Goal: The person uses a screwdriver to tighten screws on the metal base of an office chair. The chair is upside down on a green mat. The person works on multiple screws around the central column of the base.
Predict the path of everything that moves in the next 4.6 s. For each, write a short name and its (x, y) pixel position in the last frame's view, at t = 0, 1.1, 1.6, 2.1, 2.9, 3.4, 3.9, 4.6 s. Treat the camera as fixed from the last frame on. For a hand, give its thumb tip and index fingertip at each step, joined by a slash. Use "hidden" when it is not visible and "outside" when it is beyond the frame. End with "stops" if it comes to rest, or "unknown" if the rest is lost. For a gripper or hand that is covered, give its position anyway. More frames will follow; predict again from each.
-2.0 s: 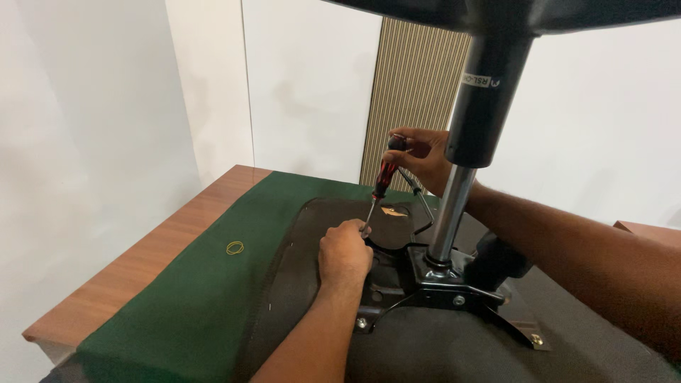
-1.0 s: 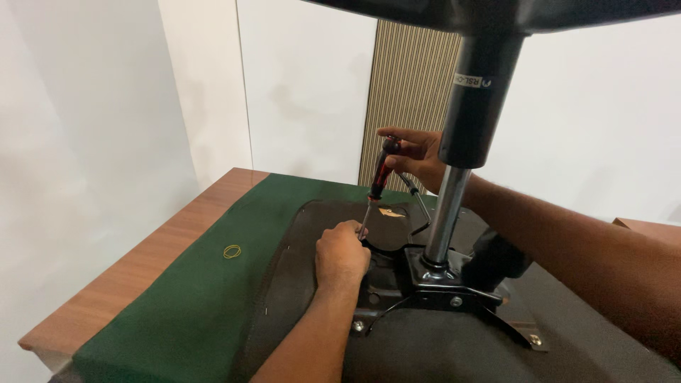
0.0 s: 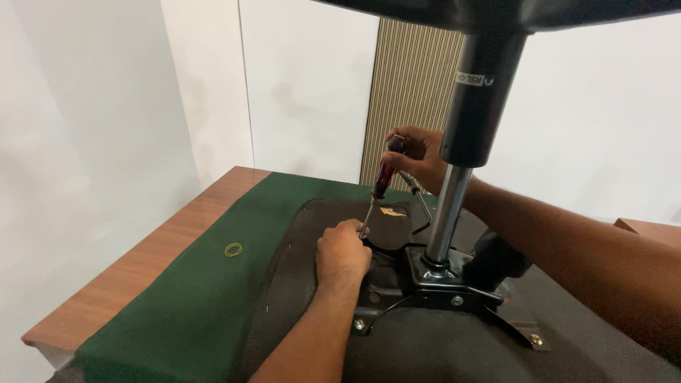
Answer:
right hand: (385, 158)/(387, 149) (404, 159)/(393, 134) (402, 158)/(390, 135) (398, 159)/(388, 138) (397, 150)/(391, 134) (399, 150)/(389, 129) (395, 158)/(382, 130) (385, 160)/(384, 132)

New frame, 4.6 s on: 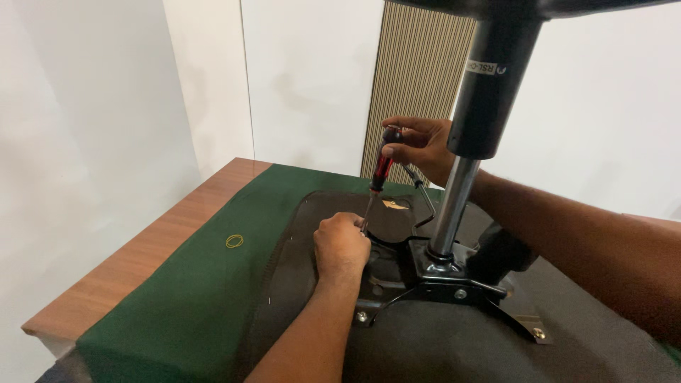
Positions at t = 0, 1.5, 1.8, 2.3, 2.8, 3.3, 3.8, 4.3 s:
right hand: (388, 152)/(387, 124) (397, 149)/(387, 123) (393, 151)/(386, 129) (392, 151)/(391, 136) (391, 150)/(391, 139) (402, 153)/(389, 123) (402, 153)/(393, 129) (395, 153)/(388, 135)

